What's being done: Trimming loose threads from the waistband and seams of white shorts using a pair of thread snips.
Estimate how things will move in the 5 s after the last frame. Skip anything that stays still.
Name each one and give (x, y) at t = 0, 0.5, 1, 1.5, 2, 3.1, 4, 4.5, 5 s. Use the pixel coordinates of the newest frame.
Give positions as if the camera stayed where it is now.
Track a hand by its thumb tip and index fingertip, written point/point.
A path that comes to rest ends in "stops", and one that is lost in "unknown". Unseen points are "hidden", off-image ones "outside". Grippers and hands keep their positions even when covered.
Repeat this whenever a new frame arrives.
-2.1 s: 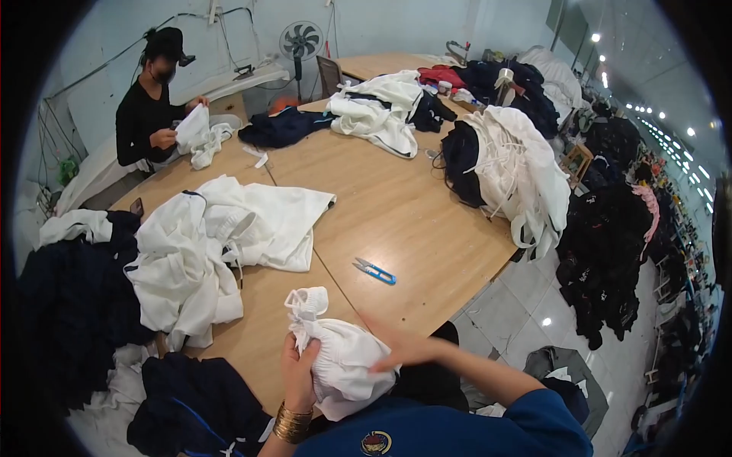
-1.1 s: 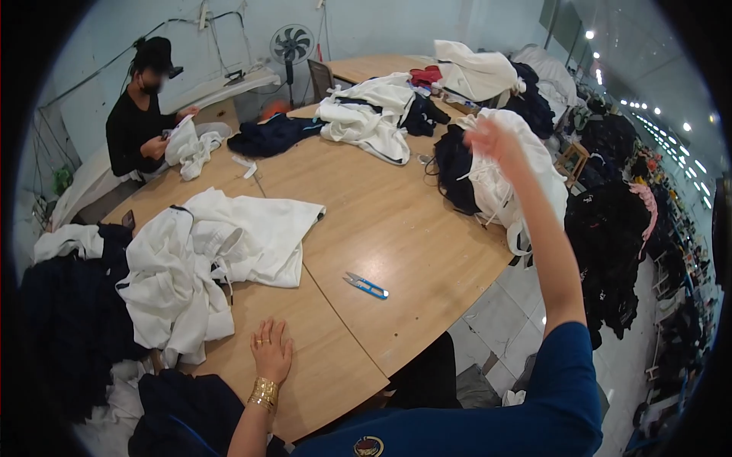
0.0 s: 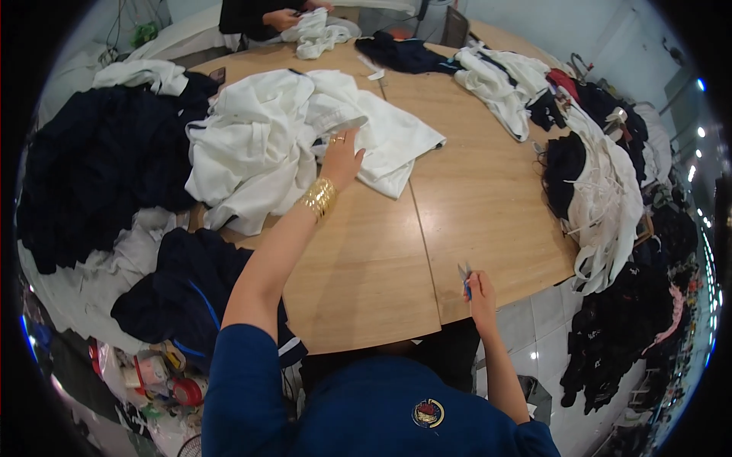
blue thread snips: (467, 282) (532, 300) (546, 233) (579, 252) (534, 250) (543, 254) (538, 343) (510, 318) (518, 319)
white drawstring shorts: (339, 123) (349, 41) (493, 159) (525, 237) (487, 281) (417, 252) (431, 250) (435, 250) (459, 255)
left hand: (361, 150)/(357, 131) outside unknown
right hand: (473, 275)/(466, 282) (520, 291)/(509, 293) (515, 215)/(552, 177) (571, 209)/(575, 204) (530, 223)/(527, 222) (534, 246)/(530, 240) (535, 340)/(538, 342) (500, 310)/(504, 302) (516, 301)/(510, 311)

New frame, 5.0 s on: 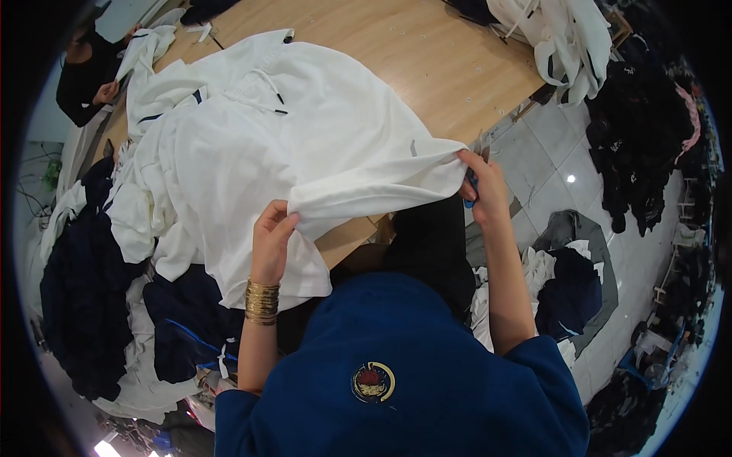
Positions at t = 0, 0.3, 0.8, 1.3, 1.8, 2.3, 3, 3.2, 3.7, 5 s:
blue thread snips: (476, 174) (466, 163) (451, 145) (447, 146) (365, 259) (362, 277) (372, 241) (377, 239) (382, 158) (333, 202)
white drawstring shorts: (292, 160) (294, 163) (284, 160) (281, 160) (273, 172) (259, 173) (288, 178) (287, 177) (271, 174) (254, 177)
left hand: (293, 211)/(295, 205) (314, 224)/(312, 216) (269, 211)/(279, 215) (270, 213)/(277, 208) (294, 201)/(304, 193) (286, 199)/(297, 191) (279, 289)/(267, 264) (288, 291)/(277, 271) (279, 246)/(292, 234) (297, 237)/(302, 230)
right hand: (462, 150)/(461, 166) (446, 151)/(445, 169) (426, 142)/(426, 160) (417, 151)/(415, 154) (361, 244)/(342, 230) (359, 262)/(337, 248) (372, 255)/(360, 233) (375, 246)/(365, 227) (359, 168)/(366, 165) (310, 216)/(308, 202)

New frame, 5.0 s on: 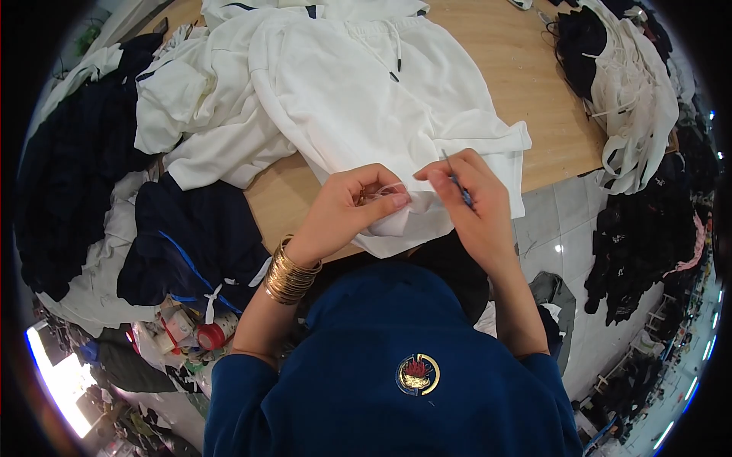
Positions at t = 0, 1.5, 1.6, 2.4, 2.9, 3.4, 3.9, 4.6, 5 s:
blue thread snips: (460, 186) (442, 208) (442, 208) (470, 185) (454, 191) (484, 210) (494, 209) (468, 228) (461, 246)
left hand: (402, 201)/(404, 197) (404, 193)/(403, 192) (404, 194)/(404, 193) (333, 210)/(333, 209) (375, 213)/(377, 186) (394, 215)/(402, 205) (394, 217)/(401, 208) (406, 229)/(433, 233) (392, 212)/(391, 202)
right hand: (430, 187)/(432, 174) (427, 218)/(452, 205) (427, 218)/(451, 205) (433, 197)/(444, 188) (419, 204)/(419, 203) (437, 203)/(441, 186) (448, 206)/(455, 201) (451, 204)/(442, 187) (452, 229)/(441, 206)

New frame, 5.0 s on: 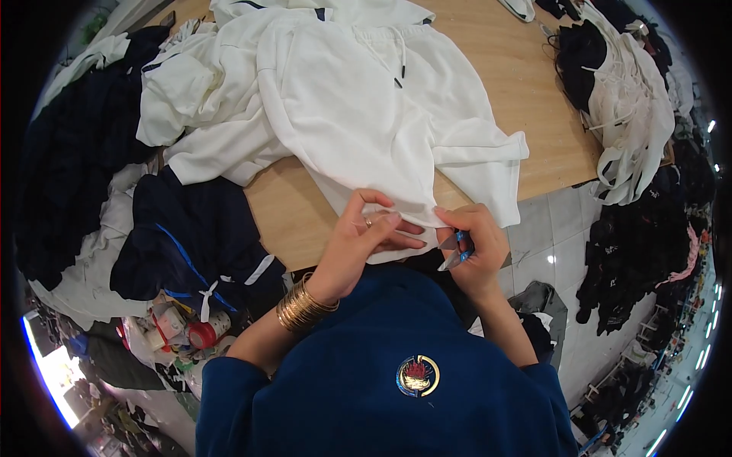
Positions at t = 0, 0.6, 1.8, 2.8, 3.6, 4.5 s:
blue thread snips: (459, 249) (468, 246) (434, 222) (429, 222) (469, 227) (494, 199)
left hand: (392, 215)/(391, 205) (398, 217)/(396, 213) (389, 225)/(390, 213) (392, 232)/(393, 219) (339, 250)/(342, 225) (356, 170)/(371, 174)
right hand: (450, 233)/(440, 209) (446, 231)/(449, 212) (419, 227)/(433, 206) (416, 227)/(428, 210) (464, 222)/(472, 206) (487, 182)/(485, 182)

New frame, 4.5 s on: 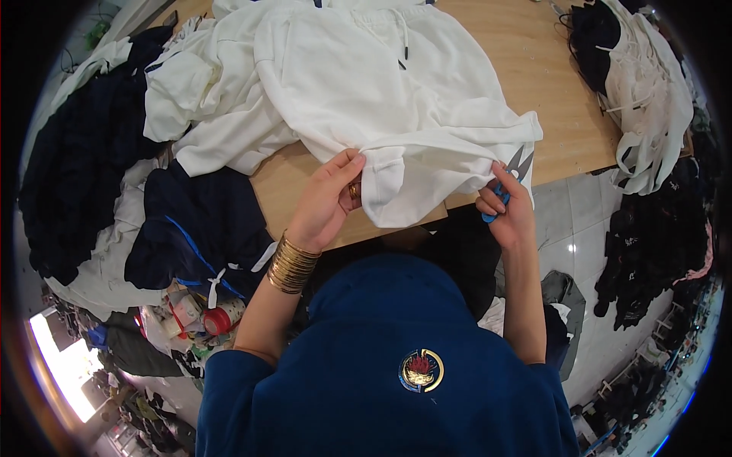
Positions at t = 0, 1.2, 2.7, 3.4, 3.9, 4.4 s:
blue thread snips: (506, 183) (574, 198) (562, 250) (547, 225) (585, 209) (699, 212)
white drawstring shorts: (395, 109) (462, 131) (455, 175) (454, 180) (475, 185) (622, 52)
left hand: (357, 154)/(373, 157) (356, 139)/(354, 123) (348, 154)/(343, 155) (379, 109)/(375, 93) (419, 72)/(424, 75) outside
right hand: (497, 165)/(496, 164) (563, 190)/(563, 186) (548, 248)/(549, 248) (540, 223)/(546, 216) (567, 205)/(569, 200) (679, 188)/(685, 176)

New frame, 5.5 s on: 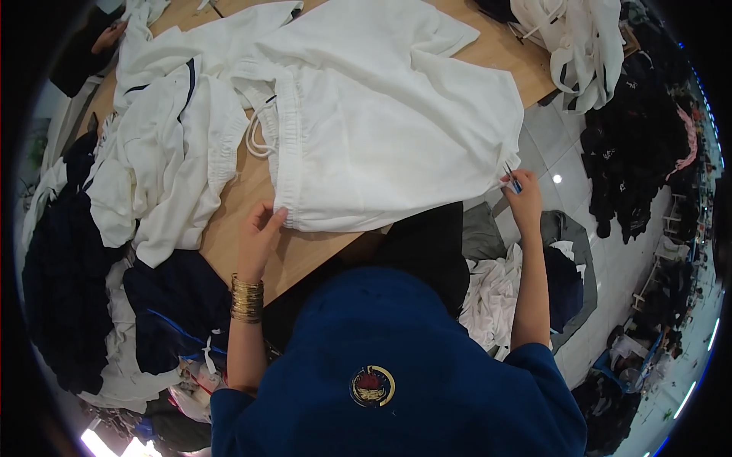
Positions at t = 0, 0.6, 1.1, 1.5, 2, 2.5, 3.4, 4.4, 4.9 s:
blue thread snips: (514, 181) (443, 184) (397, 223) (405, 222) (406, 242) (434, 205) hidden (448, 193) (447, 193)
white drawstring shorts: (383, 120) (372, 115) (391, 112) (398, 107) (398, 108) (402, 120) (413, 126) (416, 128) (418, 128)
left hand: (283, 210)/(284, 208) (341, 225)/(339, 208) (310, 154)/(323, 121) (330, 153)/(321, 129) (349, 149)/(365, 152) (369, 165)/(379, 155) (382, 174)/(389, 158) stops
right hand: (506, 187)/(508, 178) (416, 187)/(419, 180) (391, 224)/(394, 205) (406, 224)/(400, 206) (410, 234)/(398, 219) (419, 212)/(431, 184) unknown

